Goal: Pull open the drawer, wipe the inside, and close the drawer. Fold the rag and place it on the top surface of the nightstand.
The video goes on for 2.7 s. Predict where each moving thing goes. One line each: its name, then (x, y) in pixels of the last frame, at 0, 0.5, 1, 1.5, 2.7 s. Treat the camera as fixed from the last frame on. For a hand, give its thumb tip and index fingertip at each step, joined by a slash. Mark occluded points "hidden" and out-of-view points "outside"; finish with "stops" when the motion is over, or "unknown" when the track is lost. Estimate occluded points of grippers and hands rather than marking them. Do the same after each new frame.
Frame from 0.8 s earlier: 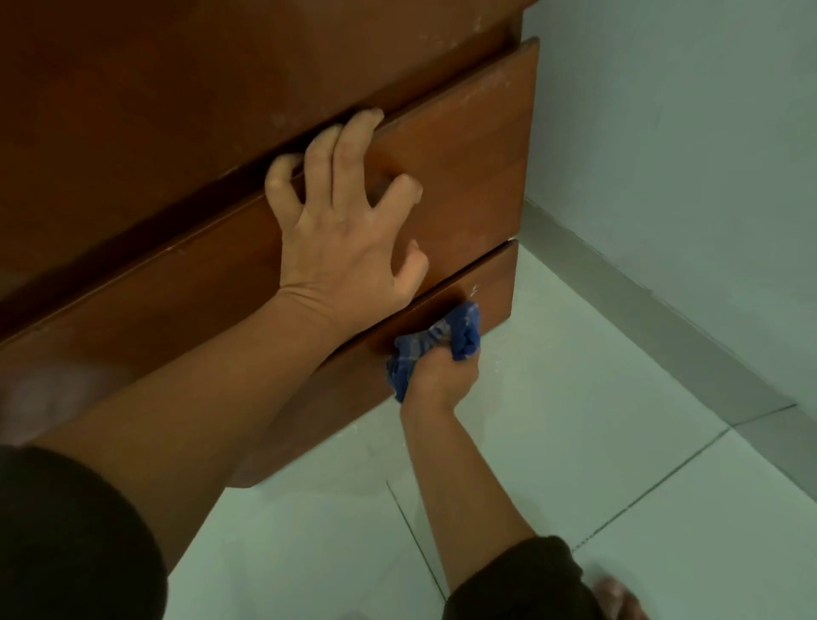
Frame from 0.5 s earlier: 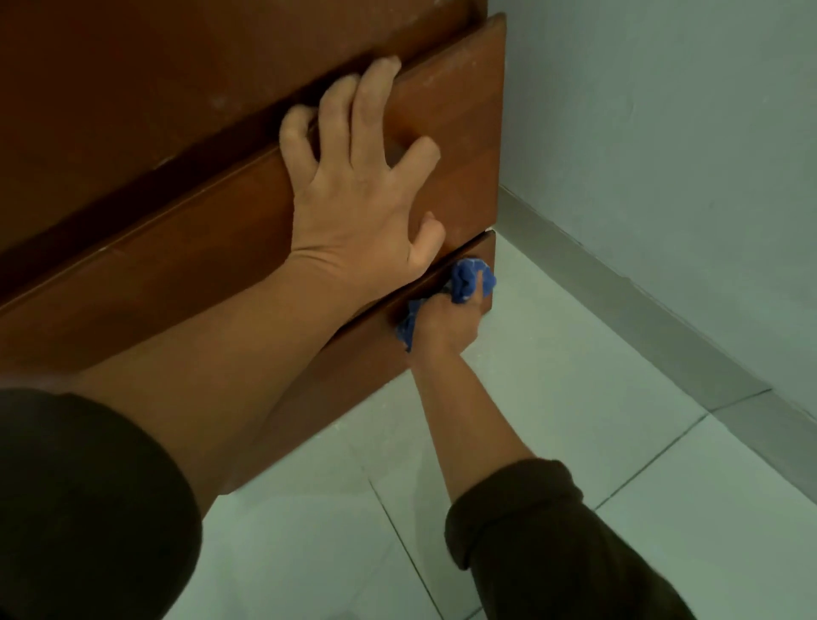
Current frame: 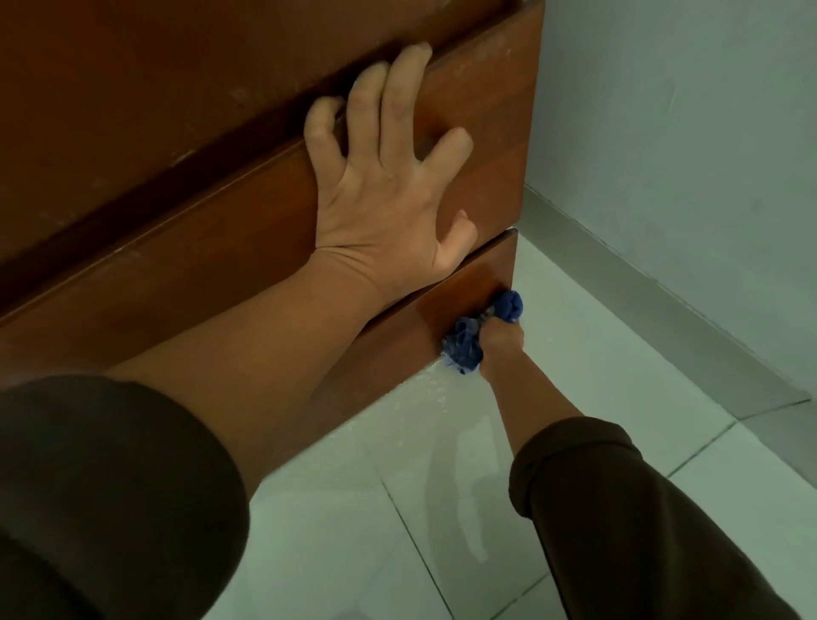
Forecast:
blue plaid rag: (475, 332) (448, 426) (277, 594) hidden hidden
left hand: (450, 202)/(435, 160) (451, 261)/(438, 212) (236, 505)/(304, 537) unknown
right hand: (482, 319)/(486, 313) (468, 412)/(461, 407) (254, 528)/(216, 560) unknown

